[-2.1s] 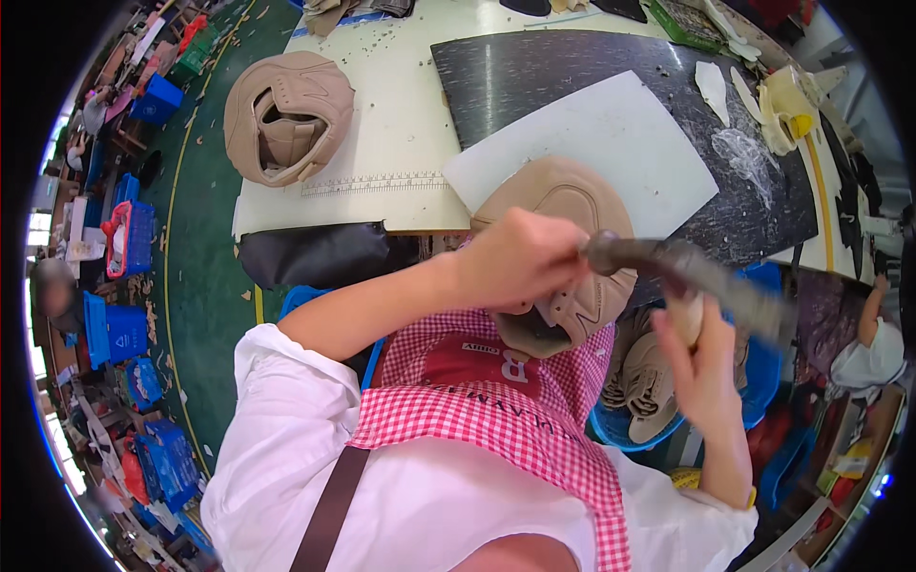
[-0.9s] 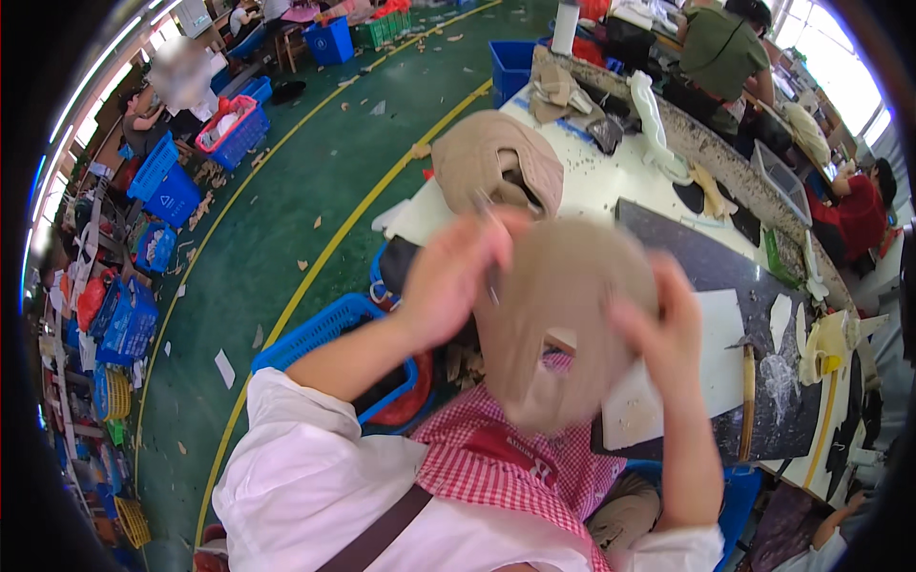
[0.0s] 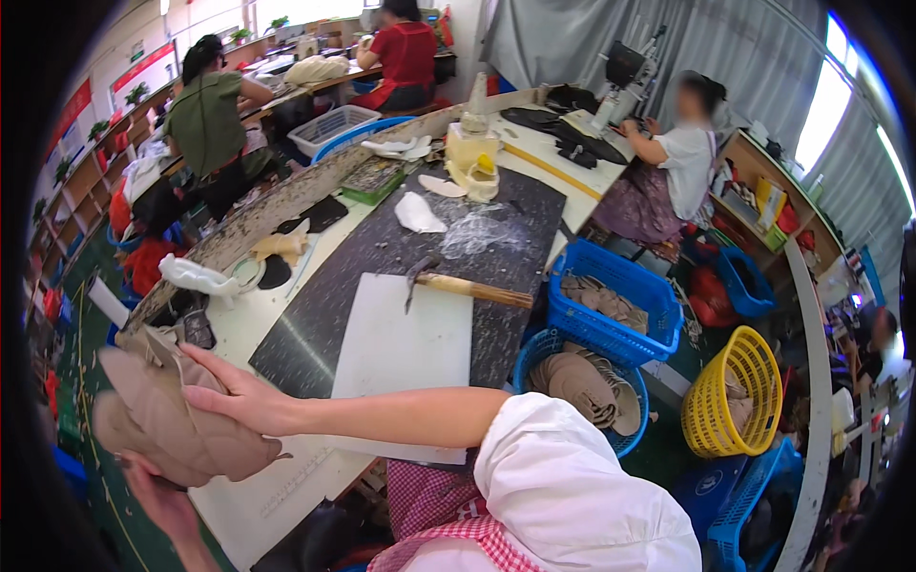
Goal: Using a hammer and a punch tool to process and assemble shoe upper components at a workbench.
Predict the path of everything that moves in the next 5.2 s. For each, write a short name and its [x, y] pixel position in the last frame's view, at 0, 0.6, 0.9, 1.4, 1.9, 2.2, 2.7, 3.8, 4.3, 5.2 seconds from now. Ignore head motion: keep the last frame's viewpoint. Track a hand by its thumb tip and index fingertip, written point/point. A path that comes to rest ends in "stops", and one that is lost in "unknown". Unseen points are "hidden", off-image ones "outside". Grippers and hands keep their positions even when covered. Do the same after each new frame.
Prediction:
metal hole punch: hidden hidden hidden [640, 374] [569, 386] [550, 379] hidden hidden hidden hidden
beige shoe upper: [200, 418] [604, 505] [646, 497] [658, 530] outside [668, 563] hidden hidden hidden hidden
small stack of beige shoe uppers: [150, 408] [611, 511] [654, 503] [666, 544] outside [674, 561] hidden hidden hidden hidden
left hand: [128, 464]/[147, 473] [637, 471]/[626, 482] [639, 464]/[627, 472] [640, 380]/[632, 390] [574, 387]/[565, 397] [556, 378]/[546, 391] [477, 314]/[476, 313] [462, 313]/[458, 311] [469, 311]/[466, 308] [509, 322]/[505, 320]
right hand: [195, 403]/[190, 345] [659, 502]/[696, 451] [634, 513]/[617, 484] [635, 550]/[640, 550] outside [637, 547]/[655, 538] [721, 408]/[730, 393] [690, 416]/[693, 405] [688, 424]/[689, 406] [675, 396]/[677, 384]

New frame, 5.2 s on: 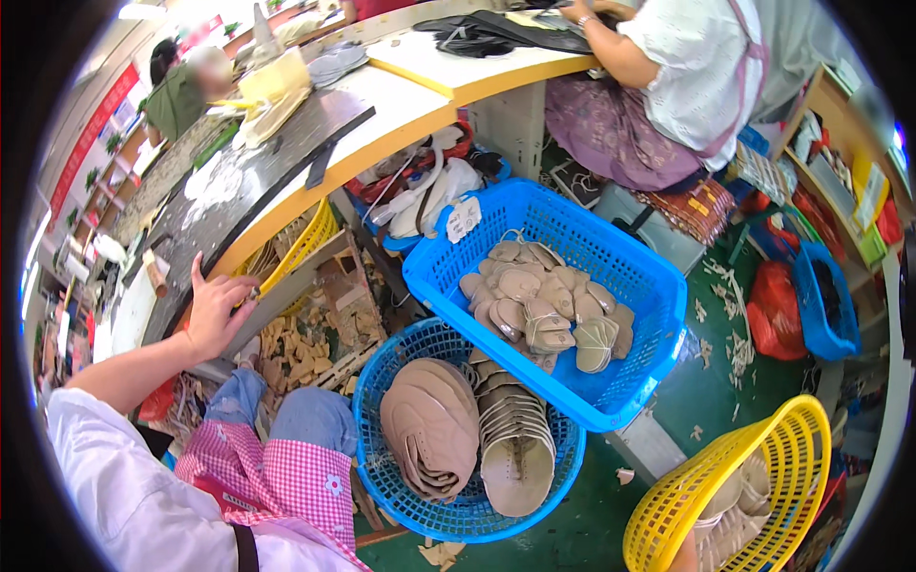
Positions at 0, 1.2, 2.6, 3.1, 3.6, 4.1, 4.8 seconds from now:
wooden-handled hammer: [153, 269] [153, 269] [159, 275] [168, 301] [153, 305] [133, 301] [74, 256]
metal hole punch: hidden [117, 388] [136, 284] [128, 310] [121, 343] [116, 384] [135, 396]
long stack of beige shoe uppers: [723, 500] [154, 279] [147, 231] stops
beige shoe upper: hidden [124, 320] [123, 252] [118, 262] [170, 403] [158, 377] [133, 373]
left hand: [250, 304]/[248, 300] [121, 419]/[123, 407] [139, 291]/[141, 289] [100, 270]/[105, 264] [157, 479]/[159, 466] [119, 401]/[123, 399] [136, 405]/[134, 401]
right hand: [666, 474]/[678, 456] [147, 371]/[163, 311] [178, 284]/[189, 284] [164, 313]/[184, 303] [152, 328]/[176, 305] [150, 332]/[149, 295] [100, 286]/[116, 264]

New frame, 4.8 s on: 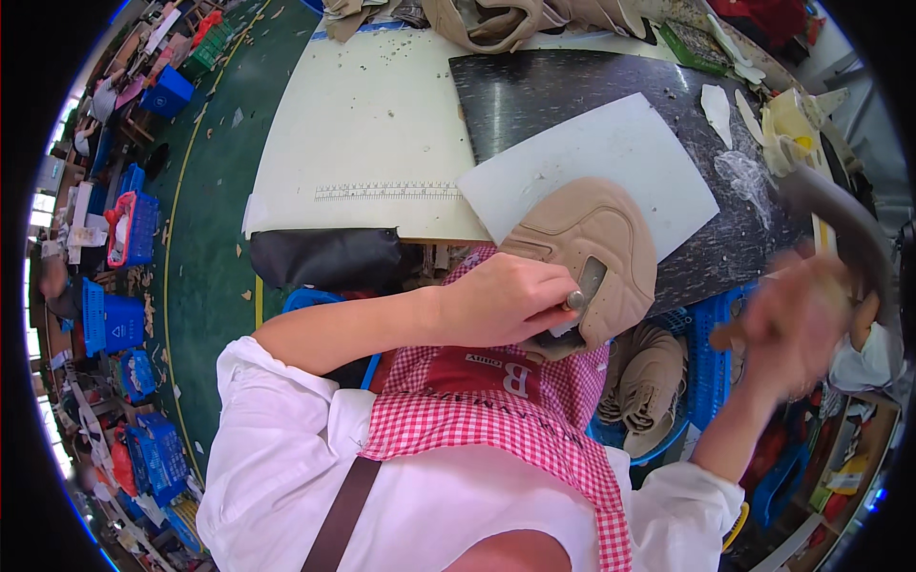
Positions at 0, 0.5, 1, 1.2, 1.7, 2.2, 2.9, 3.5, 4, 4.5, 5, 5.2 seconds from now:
wooden-handled hammer: [816, 265] [820, 367] [818, 360] [669, 309] [682, 286] [686, 280] [659, 232] [808, 429] [839, 417] [841, 435] [819, 425] [699, 304]
metal hole punch: [572, 302] [555, 258] [560, 246] [567, 245] [583, 244] [566, 226] [569, 265] [595, 315] [582, 272] [585, 257] [596, 251] [580, 240]
beige shoe upper: [580, 265] [578, 264] [584, 269] [587, 266] [579, 270] [580, 271] [561, 260] [567, 259] [562, 260] [568, 263] [570, 264] [563, 267]
left hand: [562, 311]/[564, 306] [569, 280]/[564, 272] [570, 264]/[569, 255] [576, 288]/[565, 271] [575, 253]/[571, 249] [576, 243]/[573, 233] [574, 277]/[576, 277] [584, 327]/[581, 316] [582, 295]/[582, 287] [585, 279]/[585, 271] [590, 269]/[590, 257] [589, 250]/[590, 244]
right hand: [776, 292]/[769, 256] [789, 376]/[798, 359] [777, 391]/[783, 370] [672, 328]/[682, 315] [671, 323]/[675, 298] [686, 292]/[699, 279] [619, 263]/[647, 252] [746, 400]/[758, 359] [802, 434]/[795, 406] [791, 417]/[808, 386] [785, 401]/[794, 365] [679, 329]/[684, 317]

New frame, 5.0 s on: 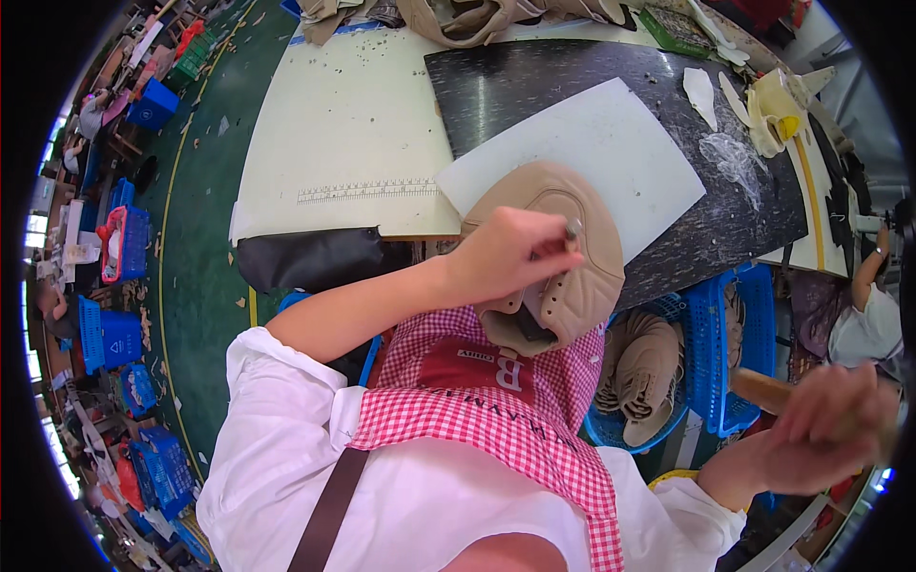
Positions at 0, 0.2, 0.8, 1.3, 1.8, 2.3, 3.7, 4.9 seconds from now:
wooden-handled hammer: [816, 405] [682, 285] [629, 349] [725, 106] [708, 161] [622, 169] [742, 390] [673, 271]
metal hole punch: [571, 239] [553, 229] [517, 158] [511, 278] [499, 407] [473, 276] [564, 280] [525, 213]
beige shoe upper: [545, 255] [538, 258] [538, 258] [668, 78] stops
beige shoe upper: [455, 16] [455, 16] [455, 16] outside [549, 279] [551, 263] [568, 263] [553, 262]
left hand: [566, 258]/[565, 245] [563, 239]/[564, 232] [539, 149]/[542, 162] [487, 65]/[480, 60] [472, 376]/[477, 364] [491, 329]/[494, 318] [545, 284]/[543, 273] [532, 226]/[532, 226]
right hand: [778, 381]/[785, 343] [663, 312]/[667, 300] [595, 347]/[619, 299] [717, 124]/[727, 103] [687, 161]/[684, 166] [595, 213]/[626, 194] [721, 391]/[718, 348] [646, 291]/[655, 281]

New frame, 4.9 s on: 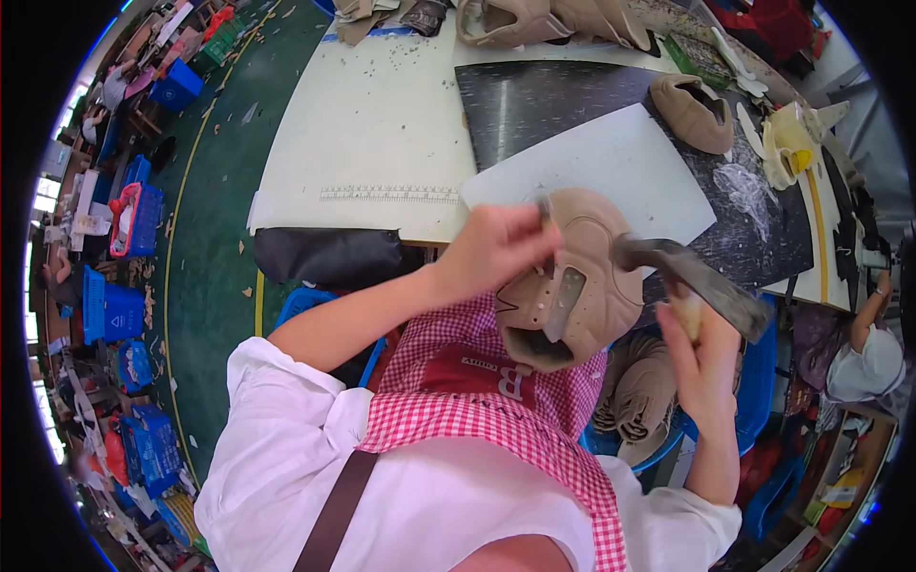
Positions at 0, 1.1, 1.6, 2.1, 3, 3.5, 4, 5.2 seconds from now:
wooden-handled hammer: [684, 297] [656, 280] [662, 197] [656, 301] [710, 377] [689, 372] [688, 355] [559, 350]
metal hole punch: [547, 229] [531, 280] [554, 275] [530, 236] [566, 271] [568, 274] [578, 267] [516, 82]
left hand: [552, 242]/[552, 242] [536, 297]/[542, 289] [548, 300]/[549, 288] [546, 264]/[548, 262] [573, 293]/[573, 291] [576, 285]/[573, 285] [584, 279]/[585, 275] [522, 67]/[527, 82]
right hand: [657, 315]/[666, 306] [640, 288]/[654, 269] [629, 241]/[655, 220] [642, 323]/[648, 308] [674, 390]/[689, 364] [651, 383]/[664, 370] [661, 369]/[669, 343] [585, 363]/[600, 324]

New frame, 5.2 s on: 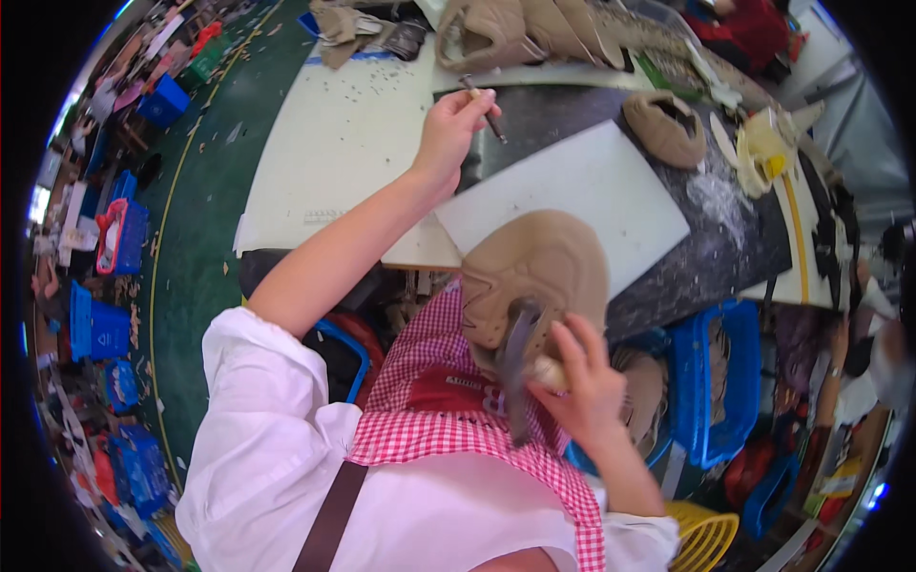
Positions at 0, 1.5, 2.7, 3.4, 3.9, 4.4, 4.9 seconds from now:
wooden-handled hammer: [532, 366] [570, 212] [665, 224] [768, 377] [706, 343] [718, 324] [696, 329]
metal hole punch: [484, 110] [514, 337] [538, 320] [527, 295] [521, 273] [520, 263] [522, 251]
beige shoe upper: [534, 293] [649, 122] stops
beige shoe upper: [482, 34] [540, 294] [547, 293] [543, 296] stops
left hand: [489, 96]/[495, 110] [493, 354]/[490, 345] [527, 336]/[525, 322] [525, 316]/[527, 305] [529, 286]/[532, 287] [534, 277]/[534, 272] [533, 256]/[533, 261]
right hand: [558, 376]/[570, 339] [555, 257]/[578, 231] [655, 249]/[668, 225] [720, 419]/[717, 393] [694, 389]/[692, 363] [704, 370]/[706, 351] [673, 356]/[676, 340]

